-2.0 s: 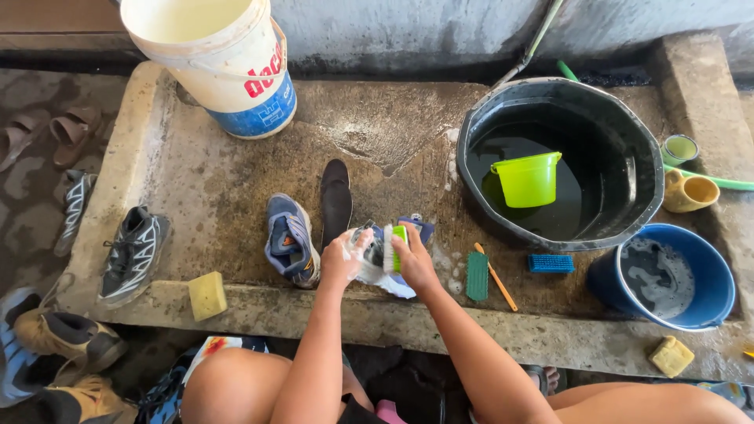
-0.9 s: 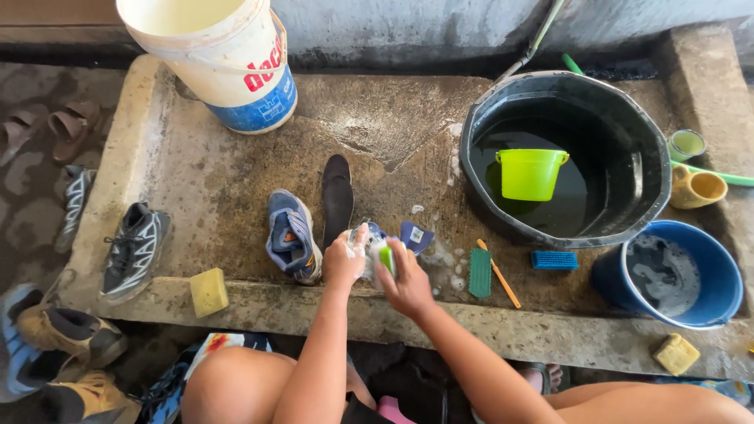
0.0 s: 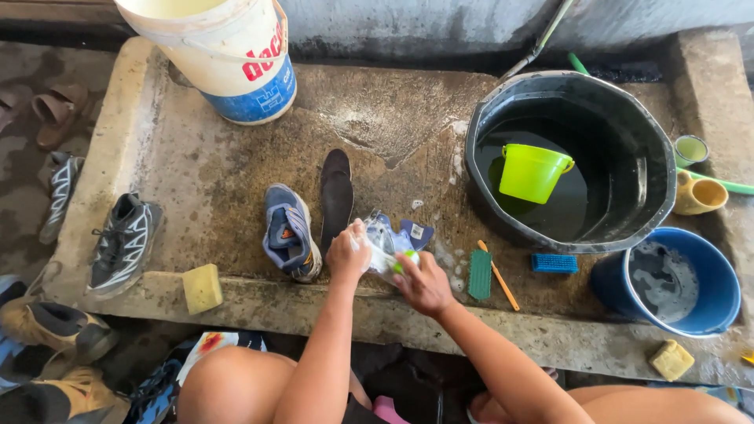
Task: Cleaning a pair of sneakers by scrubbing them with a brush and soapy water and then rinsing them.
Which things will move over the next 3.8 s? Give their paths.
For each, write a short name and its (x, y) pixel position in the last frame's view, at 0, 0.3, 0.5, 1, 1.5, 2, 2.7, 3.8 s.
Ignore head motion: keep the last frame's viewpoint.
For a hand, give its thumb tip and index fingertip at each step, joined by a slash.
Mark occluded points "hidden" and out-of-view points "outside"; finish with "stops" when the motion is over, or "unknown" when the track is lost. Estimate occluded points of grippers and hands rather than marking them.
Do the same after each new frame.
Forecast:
blue sneaker with white sole: (383, 246) (379, 244) (383, 240) (387, 245) (394, 253) (409, 256) (413, 259) (410, 263)
lime green scrub brush: (404, 260) (395, 234) (397, 272) (393, 251) (394, 236) (420, 211) (413, 223) (440, 270)
left hand: (357, 221)/(360, 232) (358, 225)/(360, 222) (355, 223)/(358, 220) (366, 230)/(371, 223) (376, 230)/(377, 224) (407, 235)/(402, 224) (406, 228)/(404, 220) (412, 243)/(407, 227)
right hand: (395, 278)/(396, 255) (391, 231)/(399, 210) (396, 263)/(404, 247) (389, 250)/(396, 233) (387, 239)/(398, 219) (416, 192)/(420, 193) (404, 214)/(405, 203) (426, 240)/(420, 236)

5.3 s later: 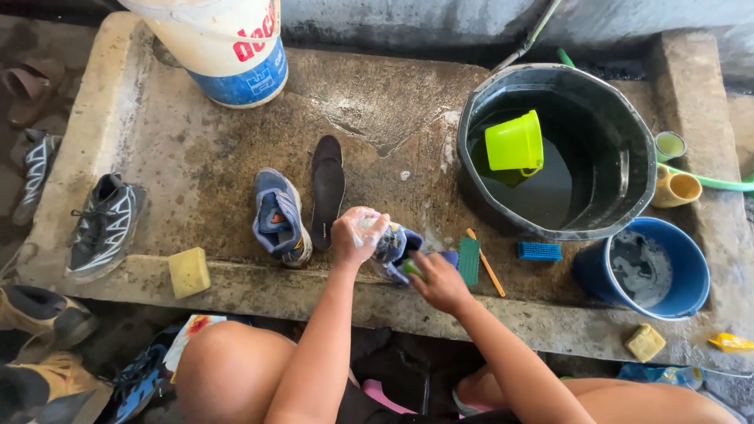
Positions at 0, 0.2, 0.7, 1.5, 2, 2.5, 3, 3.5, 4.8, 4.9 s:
blue sneaker with white sole: (395, 252) (398, 252) (395, 249) (373, 248) (409, 278) (413, 287) (421, 282) (406, 287) (438, 269) (429, 273)
lime green scrub brush: (411, 269) (448, 262) (432, 254) (447, 256) (463, 242) (464, 252) (479, 241) (450, 251) (493, 228) (456, 251)
left hand: (388, 218)/(379, 216) (381, 217)/(371, 220) (385, 206)/(370, 213) (378, 252)/(383, 255) (433, 294)/(430, 273) (413, 267)/(430, 265) (408, 258)/(441, 261) (411, 258)/(444, 263) (400, 248)/(446, 242) (403, 254)/(449, 249)
right hand: (411, 277)/(412, 251) (444, 265)/(457, 249) (426, 254)/(435, 237) (442, 253)/(458, 233) (458, 248)/(472, 227) (455, 266)/(462, 237) (467, 253)/(475, 225) (440, 265)/(451, 236) (489, 252)/(499, 220) (444, 267)/(459, 236)

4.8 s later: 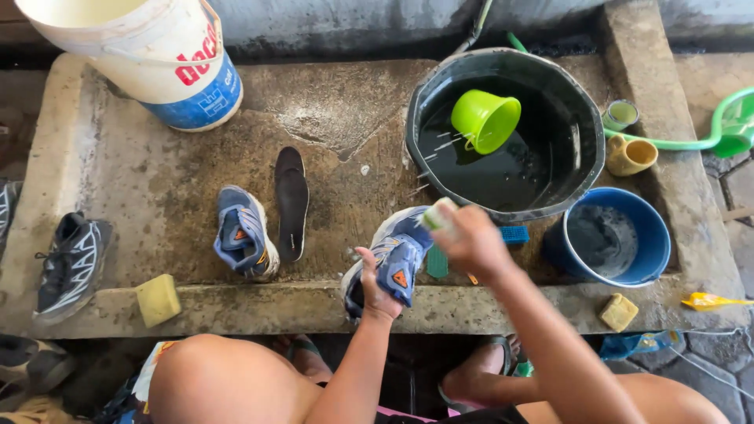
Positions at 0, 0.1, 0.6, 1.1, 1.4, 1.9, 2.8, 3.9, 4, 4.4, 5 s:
blue sneaker with white sole: (391, 261) (384, 266) (383, 272) (382, 275) (383, 271) (394, 264) (369, 272) (361, 268) (359, 274) (375, 267) (378, 270)
lime green scrub brush: (438, 217) (406, 242) (389, 258) (442, 225) (411, 243) (439, 234) (408, 240) (439, 234) (398, 234) (438, 237) (371, 235)
left hand: (352, 245)/(399, 234) (356, 250)/(402, 241) (367, 260)/(396, 258) (363, 256)/(405, 251) (354, 253)/(399, 245) (353, 249)/(402, 238) (416, 267)/(417, 265) (427, 257)/(408, 244) (420, 263)/(414, 251) (429, 274)/(417, 267) (428, 279)/(421, 271)
right hand: (437, 240)/(444, 208) (396, 259)/(407, 228) (389, 278)/(386, 245) (433, 240)/(440, 211) (408, 264)/(407, 236) (431, 244)/(447, 215) (395, 257)/(397, 226) (432, 251)/(425, 227) (394, 255)/(386, 232) (434, 257)/(425, 236) (371, 265)/(359, 244)

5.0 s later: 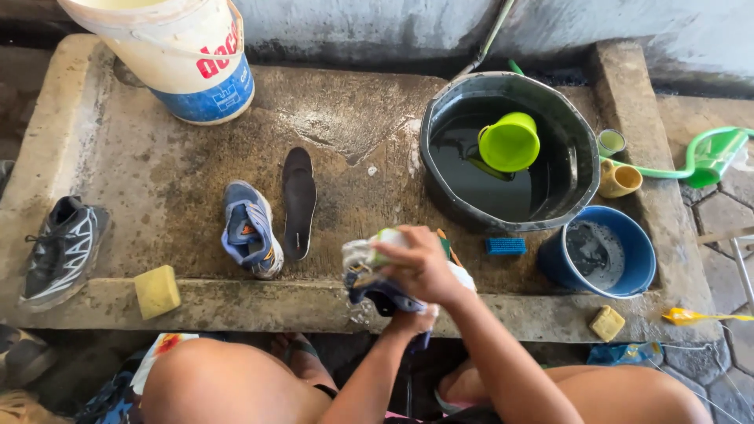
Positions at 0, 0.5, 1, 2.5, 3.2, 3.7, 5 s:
lime green scrub brush: (386, 246) (386, 252) (375, 286) (432, 237) (421, 252) (407, 268) (417, 262)
left hand: (433, 293)/(425, 286) (429, 291)/(423, 269) (401, 267)/(410, 256) (365, 248)/(409, 242) (352, 256)/(406, 248) (336, 263)/(391, 248) (356, 251)/(398, 249)
right hand: (385, 276)/(375, 254) (384, 282)/(372, 256) (381, 305)/(363, 283) (421, 257)/(421, 236) (406, 270)/(405, 242) (403, 283)/(407, 253) (403, 279)/(399, 249)

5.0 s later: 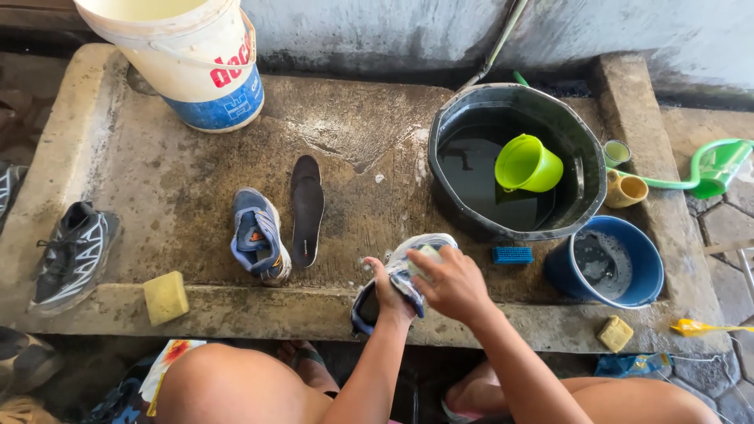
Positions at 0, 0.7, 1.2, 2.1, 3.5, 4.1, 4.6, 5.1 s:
blue sneaker with white sole: (398, 280) (392, 270) (404, 279) (388, 262) (388, 273) (414, 277) (410, 266) (404, 268)
lime green scrub brush: (424, 261) (420, 263) (464, 237) (458, 261) (399, 234) (394, 199) (436, 235) (444, 258)
left hand: (363, 250)/(404, 248) (412, 265)/(411, 266) (417, 257)/(418, 258) (421, 250)/(412, 271) (444, 299)/(432, 276) (447, 317)/(435, 284) (446, 313)/(432, 282) (449, 308)/(431, 278)
right hand: (410, 279)/(406, 248) (406, 274)/(412, 246) (456, 241)/(467, 215) (467, 248)/(473, 227) (390, 246)/(388, 220) (386, 213)/(388, 186) (424, 247)/(422, 219) (433, 271)/(427, 242)

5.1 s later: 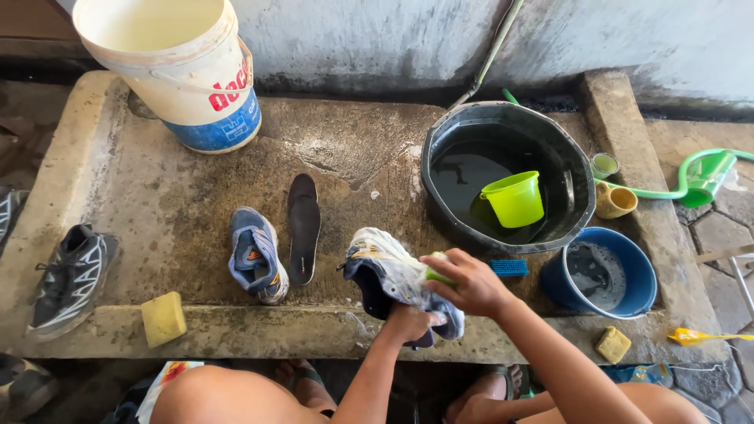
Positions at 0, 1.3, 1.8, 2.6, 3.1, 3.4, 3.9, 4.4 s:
blue sneaker with white sole: (398, 284) (382, 278) (375, 288) (397, 281) (377, 298) (377, 282) (373, 302) (386, 302)
lime green scrub brush: (435, 273) (408, 256) (422, 256) (467, 241) (420, 288) (428, 288) (418, 278) (411, 303)
left hand: (443, 323)/(425, 294) (444, 297)/(437, 294) (433, 292)/(428, 280) (390, 253)/(411, 251) (378, 259)/(397, 277) (360, 277)/(362, 272) (360, 310)/(346, 300) (369, 311)/(362, 294)
right hand: (424, 286)/(418, 258) (399, 271)/(398, 242) (411, 268)/(411, 240) (460, 253)/(471, 231) (412, 293)/(425, 268) (417, 292)/(429, 268) (414, 279)/(416, 262) (408, 320)/(408, 301)

